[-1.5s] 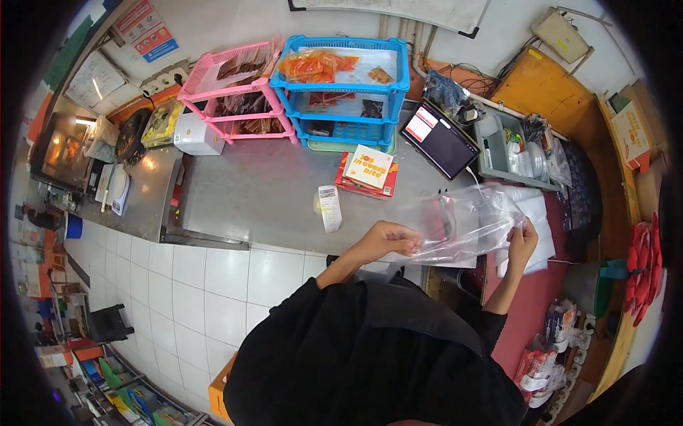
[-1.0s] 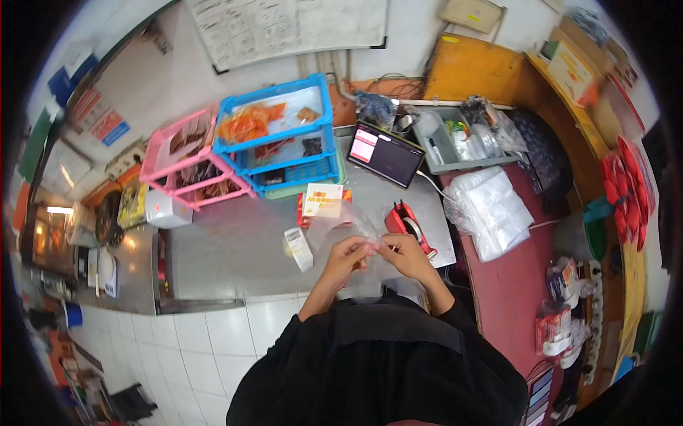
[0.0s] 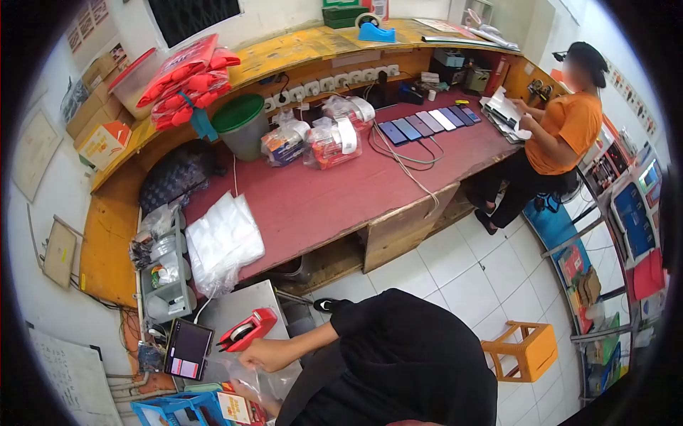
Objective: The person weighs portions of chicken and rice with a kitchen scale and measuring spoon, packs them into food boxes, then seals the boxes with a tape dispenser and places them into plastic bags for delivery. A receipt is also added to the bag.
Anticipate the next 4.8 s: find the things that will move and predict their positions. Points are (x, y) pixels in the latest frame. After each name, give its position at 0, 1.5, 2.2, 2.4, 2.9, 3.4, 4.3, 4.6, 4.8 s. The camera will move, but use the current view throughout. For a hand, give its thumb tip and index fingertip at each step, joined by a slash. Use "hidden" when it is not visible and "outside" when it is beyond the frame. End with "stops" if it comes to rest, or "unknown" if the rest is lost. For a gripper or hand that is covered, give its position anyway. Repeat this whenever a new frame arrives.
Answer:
clear plastic bag: (252, 379) (231, 387) (185, 342) (186, 347) (217, 391) (227, 373) (254, 376) (275, 383) (278, 384)
left hand: (240, 375)/(240, 377) (219, 387)/(211, 397) (222, 372)/(214, 373) (236, 371)/(230, 368) outside (246, 411)/(238, 423) (281, 407)/(266, 419) (304, 404)/(289, 419) (305, 406)/(290, 420)
right hand: (258, 367)/(255, 365) (236, 382)/(205, 373) (186, 320)/(171, 312) (192, 334)/(162, 326) (205, 337)/(202, 349) (188, 335)/(184, 345) (179, 319)/(176, 324) (174, 277)/(171, 277) (163, 272)/(159, 270)

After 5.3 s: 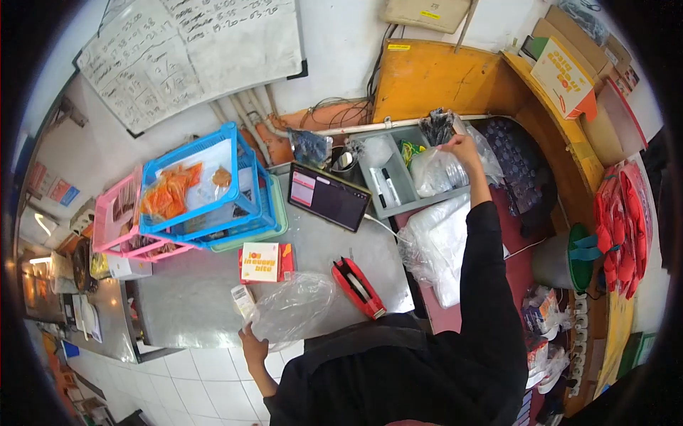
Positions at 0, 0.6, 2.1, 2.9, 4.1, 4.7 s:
clear plastic bag: (291, 307) (255, 333) (155, 318) (152, 322) (152, 322) (156, 330)
small white food box: (259, 261) (259, 261) (266, 261) (235, 277) (201, 314) (189, 321)
red food box: (277, 263) (277, 263) (256, 268) (214, 275) (183, 323) (165, 339)
left hand: (265, 343)/(249, 323) (248, 362)/(219, 337) (171, 300)/(164, 293) (220, 277)/(200, 264) (193, 311)/(185, 308) (162, 327)/(159, 322)
right hand: (440, 146)/(450, 149) (286, 314)/(282, 311) (257, 259)/(285, 249) (233, 277)/(248, 262) (202, 315)/(208, 302) (212, 300)/(217, 298)

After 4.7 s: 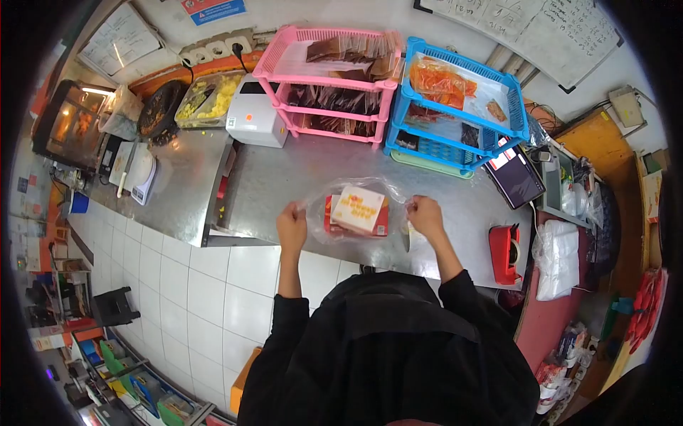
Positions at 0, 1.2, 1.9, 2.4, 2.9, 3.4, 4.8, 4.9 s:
clear plastic bag: (356, 215) (383, 248) (372, 264) (373, 266) (381, 248) (377, 255) (382, 236) (390, 236)
red food box: (357, 218) (357, 218) (357, 218) (357, 218) (357, 218) (357, 218) (357, 218) (392, 243)
yellow sauce cup with paper receipt: (409, 222) (418, 232) (407, 254) (366, 224) (365, 219) (368, 230) hidden hidden
left hand: (305, 213)/(299, 205) (320, 227)/(289, 196) (338, 238)/(318, 190) (343, 239)/(323, 193) (341, 247)/(301, 209) (321, 261)/(292, 220) (386, 214)/(383, 196) (386, 216)/(382, 200)
right hand: (409, 208)/(412, 207) (420, 239)/(419, 194) (417, 268)/(369, 234) (371, 242)/(362, 199) (363, 229)/(374, 191) (400, 278)/(405, 268) (407, 204)/(396, 187) (418, 199)/(413, 186)

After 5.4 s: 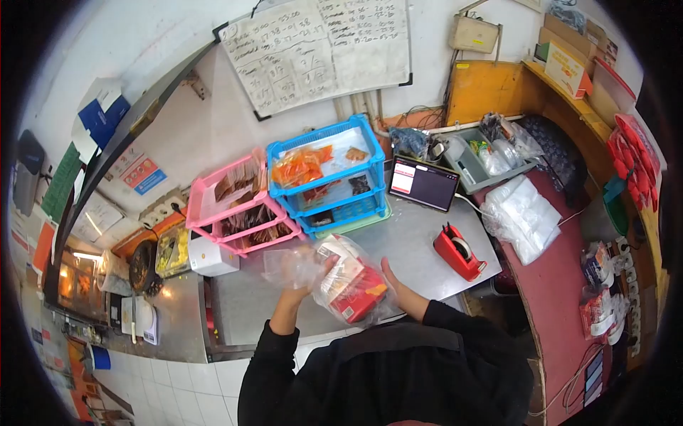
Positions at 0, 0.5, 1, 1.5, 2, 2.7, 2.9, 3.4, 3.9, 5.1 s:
clear plastic bag: (339, 279) (371, 243) (391, 233) (426, 202) (413, 256) (416, 255) (410, 260) (398, 275) (398, 273) (394, 268)
small white food box: (339, 268) (379, 219) (410, 231) (447, 165) hidden hidden hidden hidden hidden (396, 272)
red food box: (356, 293) (441, 235) (493, 188) (512, 154) (464, 216) (459, 209) (448, 221) (433, 231) (414, 244) (413, 250)
yellow sauce cup with paper receipt: (335, 261) (351, 231) (395, 214) (416, 185) hidden hidden hidden hidden hidden hidden
white cable tie: hidden hidden hidden hidden hidden (471, 155) (463, 163) (399, 248) (403, 252) (396, 256)
left hand: (335, 258)/(316, 267) (331, 184)/(319, 184) (404, 219)/(365, 215) (379, 165)/(364, 164) (400, 242)/(396, 239) (410, 258)/(405, 249) (404, 269)/(399, 259) (397, 269)/(397, 261) (396, 267)/(395, 259) (394, 257)/(392, 256)
right hand: (364, 273)/(343, 270) (382, 248)/(401, 214) (412, 240)/(389, 236) (437, 221)/(459, 203) (462, 168)/(461, 168) (472, 152)/(470, 149) (462, 164)/(461, 154) (403, 255)/(397, 228) (411, 260)/(405, 243) (402, 257)/(401, 255)

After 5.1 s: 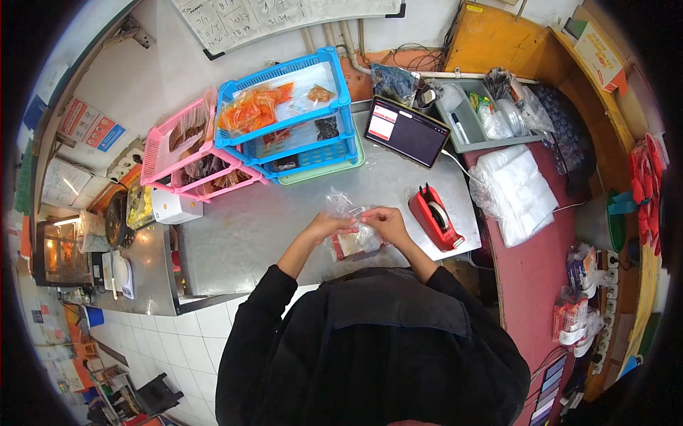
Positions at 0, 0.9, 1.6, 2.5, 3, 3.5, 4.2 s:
clear plastic bag: (353, 232) (352, 231) (354, 231) (353, 232) (356, 232) (363, 229) (371, 231)
red food box: (352, 246) (351, 245) (357, 241) (359, 236) (363, 232) (372, 226) (383, 225)
left hand: (354, 220)/(353, 217) (353, 219)/(352, 216) (350, 221)/(350, 216) (352, 222)/(351, 220) (354, 224)/(352, 222) (357, 231)/(353, 223) (361, 236)/(353, 223)
right hand: (364, 221)/(364, 218) (362, 222)/(362, 219) (361, 233)/(359, 224) (366, 239)/(371, 227) (367, 243)/(365, 234) (370, 176)/(373, 153) (360, 171)/(381, 145)

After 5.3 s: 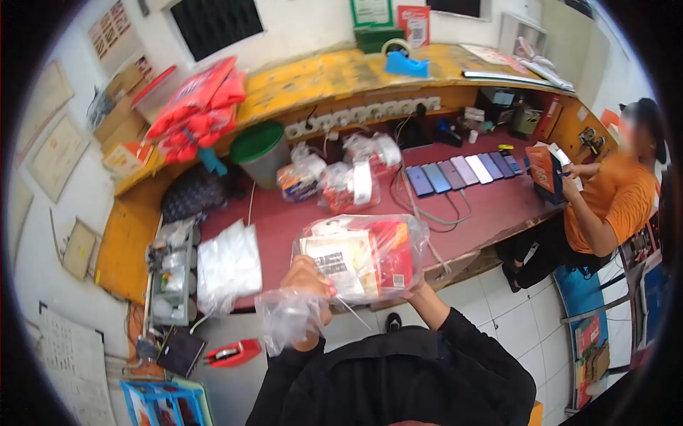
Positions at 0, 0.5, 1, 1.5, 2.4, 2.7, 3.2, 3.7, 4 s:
clear plastic bag: (352, 264) (416, 227) (412, 200) (424, 172) (346, 239) (349, 230) (361, 201) hidden hidden
small white food box: (339, 264) (408, 219) (407, 188) (415, 160) (343, 239) (345, 226) hidden hidden hidden
red food box: (382, 256) (449, 217) (444, 196) (449, 172) (359, 240) (362, 229) hidden hidden hidden
yellow sauce cup with paper receipt: (329, 262) (404, 222) (405, 182) (423, 152) (346, 240) hidden hidden hidden hidden
white cable tie: (352, 312) (430, 265) (422, 220) (418, 208) hidden hidden hidden hidden hidden
left hand: (330, 289)/(323, 294) (421, 254)/(410, 256) (400, 214)/(398, 198) (401, 218)/(401, 196) (334, 237)/(331, 238) (346, 223)/(326, 218) (432, 198)/(419, 186) (423, 176)/(410, 165) (421, 179)/(408, 168)
right hand: (417, 260)/(379, 248) (463, 229)/(446, 214) (466, 216)/(440, 193) (474, 197)/(442, 166) (378, 257)/(368, 264) (413, 239)/(408, 239) (492, 202)/(498, 196) (491, 199)/(496, 193) (493, 194)/(498, 191)

